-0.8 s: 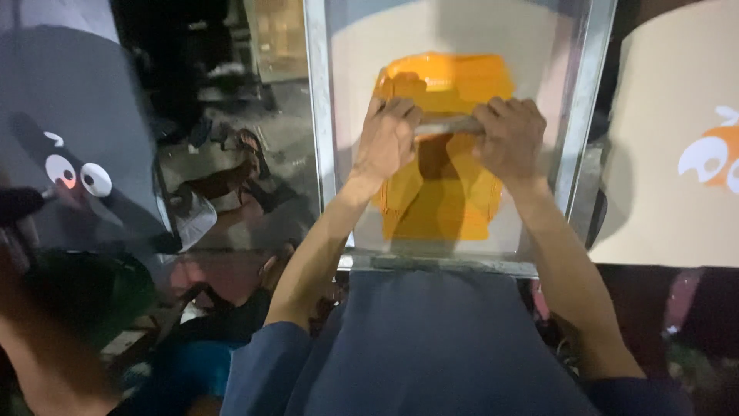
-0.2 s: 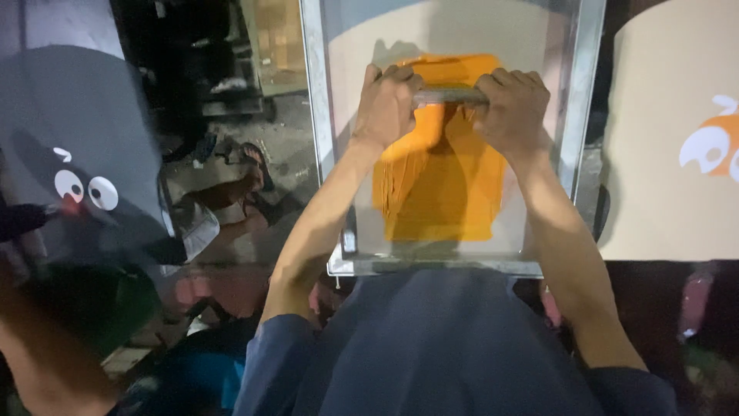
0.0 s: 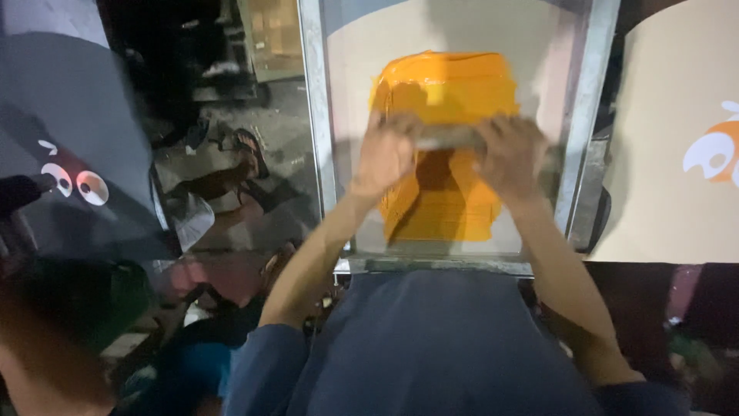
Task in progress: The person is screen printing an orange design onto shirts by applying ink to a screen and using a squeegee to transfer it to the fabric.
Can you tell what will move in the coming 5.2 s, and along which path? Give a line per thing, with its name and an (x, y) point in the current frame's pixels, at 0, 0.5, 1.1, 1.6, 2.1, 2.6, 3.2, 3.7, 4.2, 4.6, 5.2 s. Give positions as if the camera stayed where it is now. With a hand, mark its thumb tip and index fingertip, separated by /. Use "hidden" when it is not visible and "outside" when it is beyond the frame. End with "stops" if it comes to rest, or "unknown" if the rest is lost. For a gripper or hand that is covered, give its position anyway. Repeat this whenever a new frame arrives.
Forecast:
wooden squeegee: (447, 138) (447, 104) (442, 209) (461, 125) (454, 101) (442, 205) (442, 138) (446, 127) (443, 199) (452, 92) (446, 208)
left hand: (417, 140)/(423, 131) (405, 121)/(410, 108) (407, 205)/(409, 202) (441, 99)/(441, 109) (396, 107)/(409, 103) (412, 195)/(416, 191) (409, 154)/(414, 134) (418, 139)/(409, 135) (410, 190)/(419, 191) (411, 104)/(419, 88) (413, 194)/(414, 193)
right hand: (475, 133)/(478, 134) (483, 105)/(484, 110) (471, 199)/(470, 202) (473, 169)/(480, 166) (489, 111)/(483, 112) (469, 202)/(468, 202) (486, 135)/(472, 134) (482, 138)/(485, 135) (467, 194)/(470, 192) (488, 92)/(487, 95) (473, 195)/(475, 201)

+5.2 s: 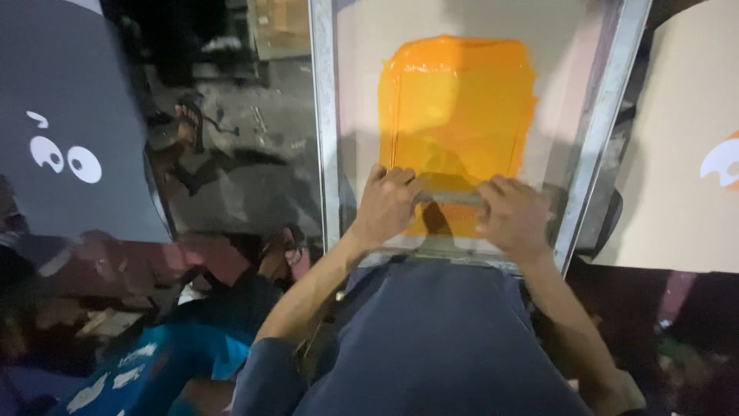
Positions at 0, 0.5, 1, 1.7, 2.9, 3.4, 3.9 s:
wooden squeegee: (450, 198) (464, 118) (445, 217) (472, 69) (444, 229) (453, 239) (444, 233)
left hand: (418, 182)/(419, 180) (430, 116)/(430, 114) (415, 210)/(414, 215) (413, 68)/(424, 66) (423, 236)/(419, 231) (400, 247)/(385, 230) (321, 192)/(321, 191)
right hand: (481, 186)/(483, 192) (501, 107)/(499, 120) (485, 218)/(476, 221) (520, 71)/(514, 73) (483, 248)/(471, 238) (502, 252)/(520, 243) (591, 198)/(574, 212)

